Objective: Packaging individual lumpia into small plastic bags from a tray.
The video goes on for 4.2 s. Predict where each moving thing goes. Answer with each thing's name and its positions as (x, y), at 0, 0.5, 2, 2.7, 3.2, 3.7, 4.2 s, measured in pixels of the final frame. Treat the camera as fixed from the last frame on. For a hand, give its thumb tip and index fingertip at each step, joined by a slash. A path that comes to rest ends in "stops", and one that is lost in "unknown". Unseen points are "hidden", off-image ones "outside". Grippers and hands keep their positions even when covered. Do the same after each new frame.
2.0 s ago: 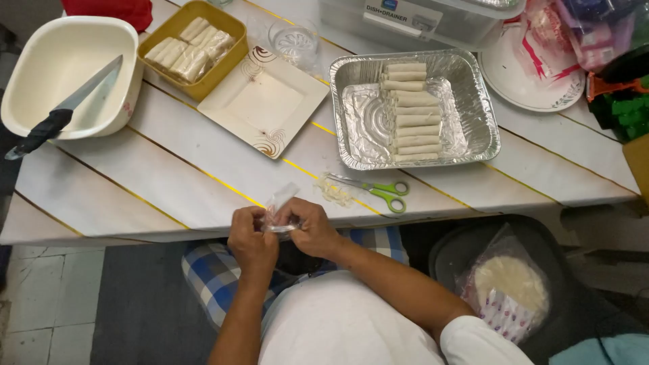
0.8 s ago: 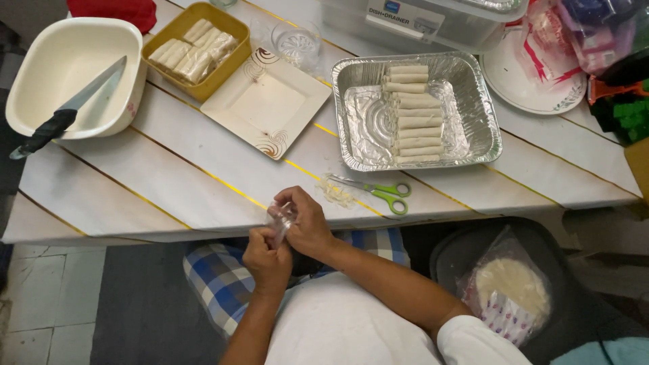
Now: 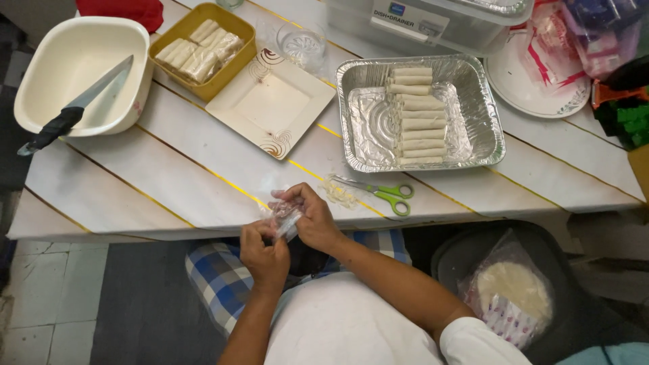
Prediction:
small clear plastic bag: (280, 210) (286, 217) (268, 193) (260, 189) (264, 184) (268, 180) (267, 180)
left hand: (271, 223)/(273, 239) (288, 226)/(271, 222) (284, 217)/(264, 202) (248, 210)/(251, 195) (268, 213)/(262, 195) (268, 194)/(266, 181) (273, 193)/(268, 190)
right hand: (280, 210)/(280, 199) (286, 208)/(273, 191) (296, 203)/(281, 177) (281, 210)/(282, 179) (341, 207)/(347, 187) (471, 144)/(477, 130) (438, 118)/(456, 108)

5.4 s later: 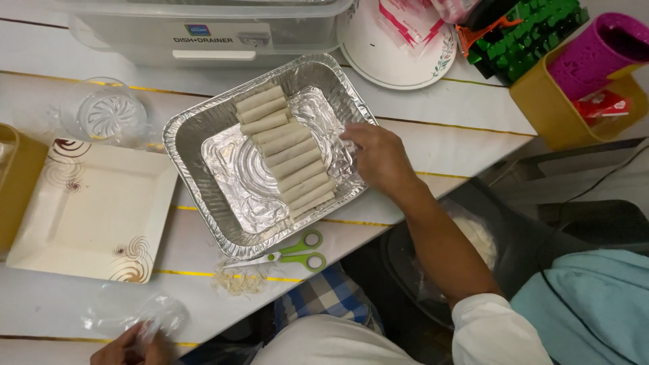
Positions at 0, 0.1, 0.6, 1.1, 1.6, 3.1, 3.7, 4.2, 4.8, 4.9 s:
small clear plastic bag: (136, 313) (136, 313) (135, 313) (137, 312) (135, 313) (139, 314) (140, 315) (145, 320) (147, 326) (149, 330)
left hand: (153, 336)/(139, 320) (152, 340)/(141, 321) (154, 335)/(138, 322) (157, 331)/(139, 322) (154, 333)/(141, 321) (158, 333)/(138, 327) (160, 332)/(139, 327) (159, 335)/(132, 336) (161, 356)/(152, 359) (160, 361)/(153, 361)
right hand: (359, 145)/(342, 136) (354, 139)/(336, 123) (339, 140)/(325, 118) (335, 177)/(328, 150) (343, 170)/(330, 151) (327, 195)/(323, 163) (319, 193)/(323, 171) (318, 192)/(323, 171) (311, 199)/(315, 181) (313, 196)/(318, 181)

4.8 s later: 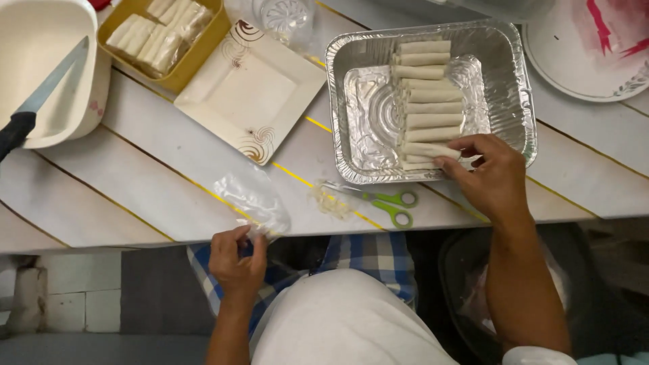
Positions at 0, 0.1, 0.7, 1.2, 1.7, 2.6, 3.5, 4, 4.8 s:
small clear plastic bag: (253, 202) (254, 205) (251, 205) (247, 206) (235, 206) (218, 210) (210, 204) (204, 202) (204, 204)
white lumpia roll: (431, 150) (434, 150) (431, 161) (288, 231) (270, 225) (244, 227) (227, 210) stops
left hand: (253, 231)/(248, 228) (252, 234)/(249, 231) (250, 227)/(246, 224) (252, 230)/(247, 225) (255, 235)/(248, 229) (238, 245)/(230, 241) (234, 249)/(229, 245) (225, 247)/(219, 243) (227, 248)/(224, 253)
right hand: (437, 160)/(450, 146) (441, 158)/(453, 146) (436, 170)/(452, 159) (293, 240)/(300, 222) (274, 233)/(280, 222) (249, 251)/(245, 225) (243, 239)/(239, 212) (234, 221)/(241, 216) (245, 216)/(239, 213)

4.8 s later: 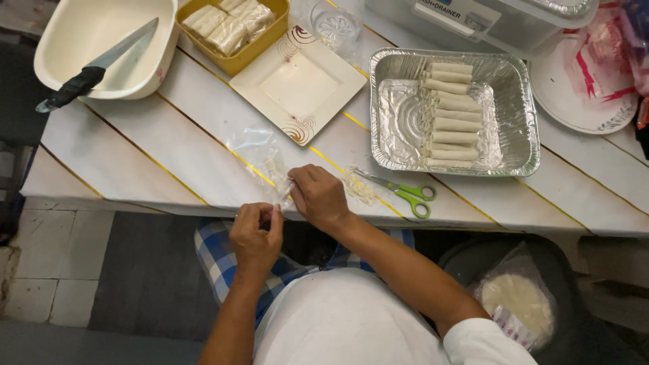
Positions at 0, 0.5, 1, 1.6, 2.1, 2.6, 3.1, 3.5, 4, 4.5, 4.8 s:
small clear plastic bag: (262, 164) (280, 170) (282, 174) (278, 172) (289, 163) (295, 174) stops
white lumpia roll: (276, 172) (296, 179) (296, 180) (294, 172) (305, 173) (306, 179) stops
left hand: (275, 207)/(273, 212) (291, 211)/(290, 213) (295, 225)/(296, 226) (299, 226)/(298, 227) (303, 213)/(301, 220) stops
right hand: (294, 183)/(290, 178) (317, 190)/(304, 184) (311, 200)/(299, 186) (304, 192)/(300, 179) (331, 192)/(325, 187) (345, 211)/(345, 202) (500, 165)/(510, 149) (478, 161)/(487, 149) (469, 161)/(482, 149) (465, 164)/(473, 154) (468, 162)/(472, 155)

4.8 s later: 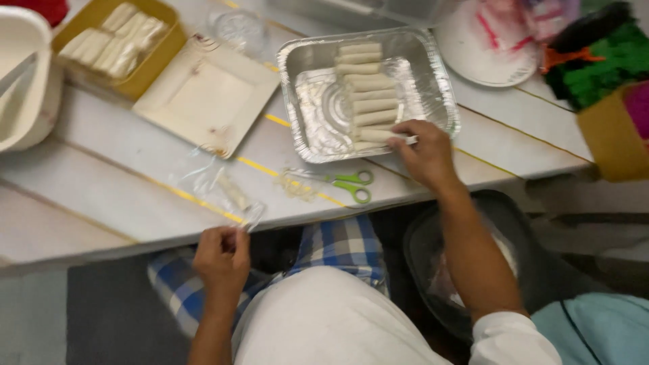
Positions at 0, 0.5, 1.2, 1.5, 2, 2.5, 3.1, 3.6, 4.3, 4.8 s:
small clear plastic bag: (220, 189) (217, 188) (213, 188) (211, 185) (209, 187) (209, 189) (206, 195) (199, 198) (195, 202) (181, 193)
white lumpia roll: (233, 193) (232, 192) (229, 193) (227, 190) (225, 191) (225, 192) (222, 198) (213, 200) (212, 202) (196, 200)
white lumpia roll: (385, 137) (326, 192) (263, 224) (248, 216) (240, 210) (231, 212) (221, 215) (207, 212) (205, 216) (194, 208)
left hand: (237, 229)/(236, 236) (240, 226)/(235, 233) (235, 225)/(231, 231) (238, 226)/(235, 232) (231, 229)/(228, 231) (241, 235)/(238, 239) (235, 239)/(232, 244) (228, 245)/(227, 247) (213, 239)/(211, 241) (169, 212)/(163, 218)
right hand: (390, 139)/(393, 131) (342, 204)/(347, 188) (269, 228)/(273, 218) (254, 220)/(258, 210) (255, 216)/(260, 208) (242, 223)/(247, 212) (240, 230)/(245, 215) (225, 230)/(227, 206) (234, 220)/(232, 213) (208, 189)/(208, 181)

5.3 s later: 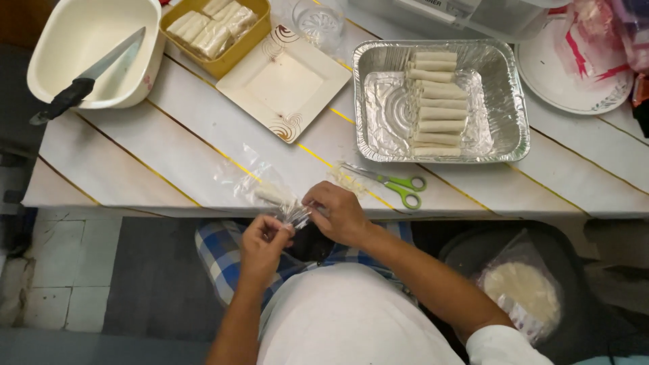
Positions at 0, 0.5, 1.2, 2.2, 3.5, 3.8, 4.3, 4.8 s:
small clear plastic bag: (261, 189) (259, 190) (271, 183) (270, 184) (260, 194) (262, 197) (260, 198) (245, 185)
white lumpia roll: (274, 191) (275, 195) (278, 182) (278, 183) (274, 183) (272, 188) (274, 189) (261, 177)
white lumpia roll: (269, 198) (269, 208) (280, 193) (280, 198) (283, 193) (282, 197) (287, 197) (270, 188)
left hand: (291, 228)/(284, 231) (274, 218)/(273, 222) (248, 194)/(243, 192) (246, 166)/(237, 153) (222, 205)/(214, 208) (223, 220)/(216, 214) (230, 222)/(232, 217) (197, 189)/(198, 190)
right hand: (307, 207)/(305, 203) (295, 217)/(290, 212) (307, 169)/(305, 166) (297, 193)/(300, 167) (297, 166)/(291, 163) (292, 166)/(282, 158) (294, 172)/(282, 154) (291, 173)/(281, 148)

